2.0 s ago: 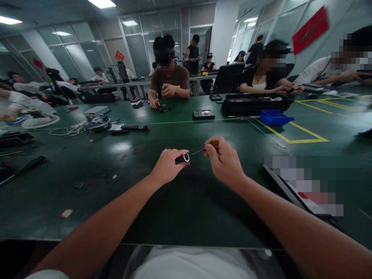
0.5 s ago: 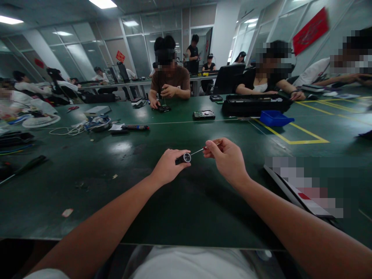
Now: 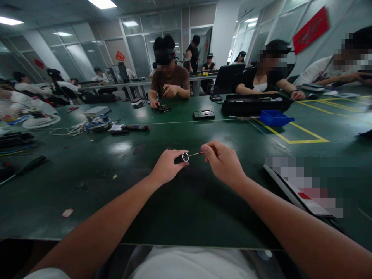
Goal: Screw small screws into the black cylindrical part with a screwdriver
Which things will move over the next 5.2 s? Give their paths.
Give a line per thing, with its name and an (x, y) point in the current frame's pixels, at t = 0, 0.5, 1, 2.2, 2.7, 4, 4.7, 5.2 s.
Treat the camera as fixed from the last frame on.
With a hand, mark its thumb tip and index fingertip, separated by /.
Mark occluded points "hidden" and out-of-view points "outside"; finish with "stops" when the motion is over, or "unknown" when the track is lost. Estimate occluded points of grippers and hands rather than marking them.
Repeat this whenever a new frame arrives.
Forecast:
right hand: (203, 147)/(202, 151) (205, 147)/(201, 146) (212, 139)/(210, 144) (204, 148)/(203, 148) (204, 149)/(203, 148) (206, 146)/(203, 149) (212, 139)/(209, 146) (208, 140)/(206, 145)

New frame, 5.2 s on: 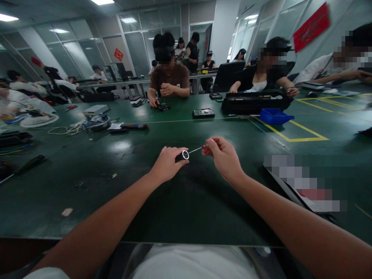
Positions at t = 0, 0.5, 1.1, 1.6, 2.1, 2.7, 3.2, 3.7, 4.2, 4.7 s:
black cylindrical part with silver rim: (183, 156) (181, 156) (181, 156) (182, 155) (181, 155) (181, 156) (182, 157) (184, 157) (182, 156) (187, 169)
left hand: (188, 161)/(188, 150) (187, 161)/(188, 151) (187, 161)/(188, 150) (185, 160)/(188, 149) (186, 160)/(187, 150) (186, 161)/(187, 151) (187, 162)/(188, 152) (187, 161)/(190, 150) (186, 161)/(186, 156) (193, 175)/(193, 168)

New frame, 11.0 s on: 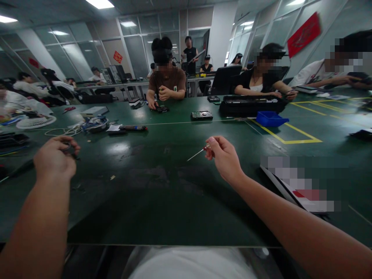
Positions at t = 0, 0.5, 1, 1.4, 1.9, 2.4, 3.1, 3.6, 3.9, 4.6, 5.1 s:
black cylindrical part with silver rim: (70, 150) (176, 147) (181, 156) stops
left hand: (71, 147)/(69, 141) (179, 153)/(180, 144) (185, 161)/(187, 151) (186, 161)/(189, 151) (185, 160)/(187, 149) (185, 160)/(187, 149) (186, 162)/(188, 151) (186, 162)/(190, 152) (187, 162)/(189, 152) (187, 162)/(189, 151) (185, 161)/(187, 150)
right hand: (210, 137)/(206, 144) (210, 137)/(208, 145) (205, 141)/(203, 145) (205, 141)/(203, 144) (200, 144)/(206, 153) (202, 145)/(202, 148) (206, 144)/(201, 145) (210, 138)/(208, 145) (209, 139)/(207, 144) (204, 141)/(206, 151) (204, 146)/(199, 148)

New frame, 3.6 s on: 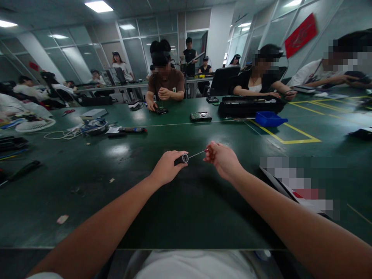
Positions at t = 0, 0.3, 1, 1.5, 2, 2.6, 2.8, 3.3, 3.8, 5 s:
small dark round insert: hidden hidden hidden hidden hidden hidden hidden hidden (186, 160) (188, 174)
left hand: (186, 165)/(189, 154) (187, 165)/(188, 154) (186, 164)/(188, 153) (184, 163)/(186, 152) (186, 166)/(188, 155) (185, 165)/(187, 154) (186, 165)/(189, 154) (186, 165)/(189, 154) (186, 166)/(189, 155) (182, 160)/(183, 149)
right hand: (209, 140)/(207, 147) (208, 141)/(205, 146) (202, 143)/(205, 154) (203, 148)/(198, 151) (205, 146)/(200, 148) (204, 147)/(202, 145) (208, 142)/(206, 146) stops

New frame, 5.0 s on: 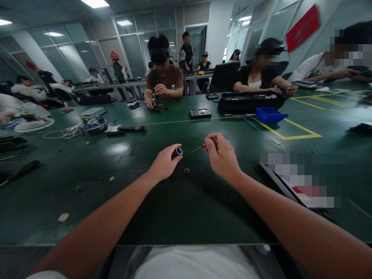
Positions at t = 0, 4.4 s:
black cylindrical part with silver rim: (177, 152) (36, 157)
small red-handled screwdriver: (203, 146) (195, 152)
left hand: (180, 157)/(181, 146) (49, 151)/(45, 146)
right hand: (207, 140)/(205, 142) (198, 143)/(196, 148)

